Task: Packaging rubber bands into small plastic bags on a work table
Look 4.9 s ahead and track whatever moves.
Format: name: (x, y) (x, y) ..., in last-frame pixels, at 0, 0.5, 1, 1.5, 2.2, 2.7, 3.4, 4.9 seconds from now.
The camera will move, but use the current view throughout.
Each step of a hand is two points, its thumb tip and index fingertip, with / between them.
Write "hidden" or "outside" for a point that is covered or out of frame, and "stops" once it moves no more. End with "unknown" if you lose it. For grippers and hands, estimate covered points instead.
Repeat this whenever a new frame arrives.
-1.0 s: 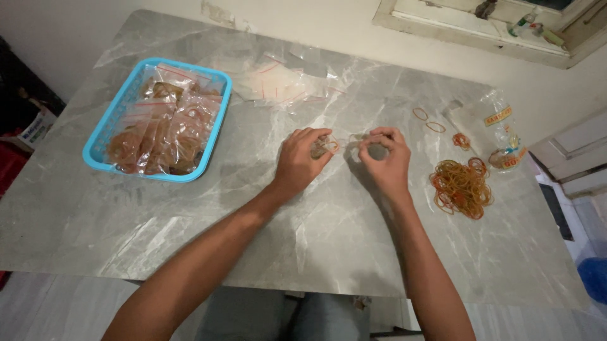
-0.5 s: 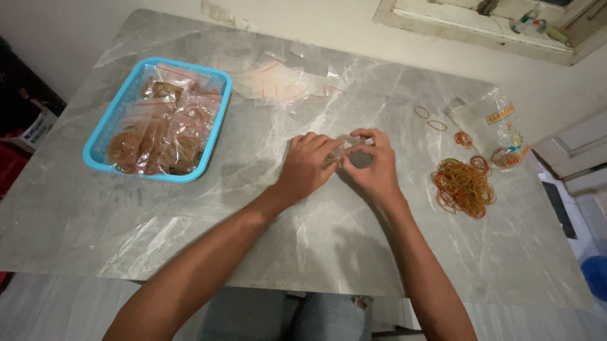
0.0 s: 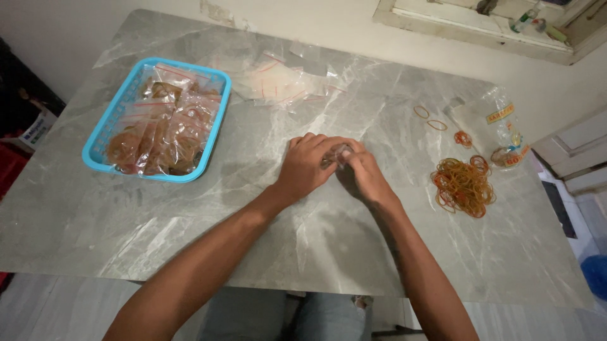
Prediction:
left hand: (337, 163)/(340, 143) (333, 158)/(336, 133) (336, 153)/(337, 136) (333, 151)/(333, 138) (340, 157)/(340, 147) (332, 148)/(333, 139) (329, 141)/(326, 129) (335, 150)/(333, 138)
right hand: (343, 153)/(334, 167) (335, 156)/(336, 151) (351, 149)/(349, 152) (342, 149)/(350, 136) (337, 148)/(340, 141) (338, 148)/(340, 144) (346, 146)/(347, 145) (338, 145)/(342, 143)

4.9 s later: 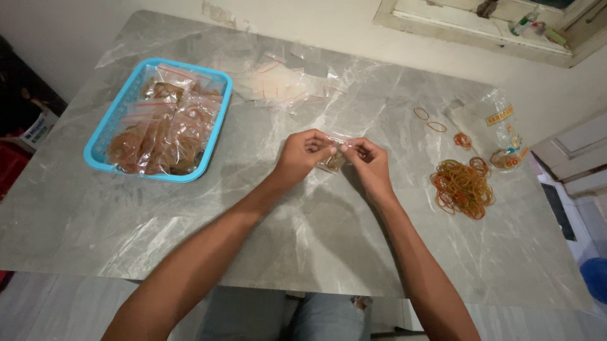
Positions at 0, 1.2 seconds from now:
small clear zip bag with rubber bands: (333, 153) (234, 97)
left hand: (335, 150)/(334, 139) (228, 86)/(227, 85)
right hand: (338, 145)/(342, 143) (349, 140)/(342, 149)

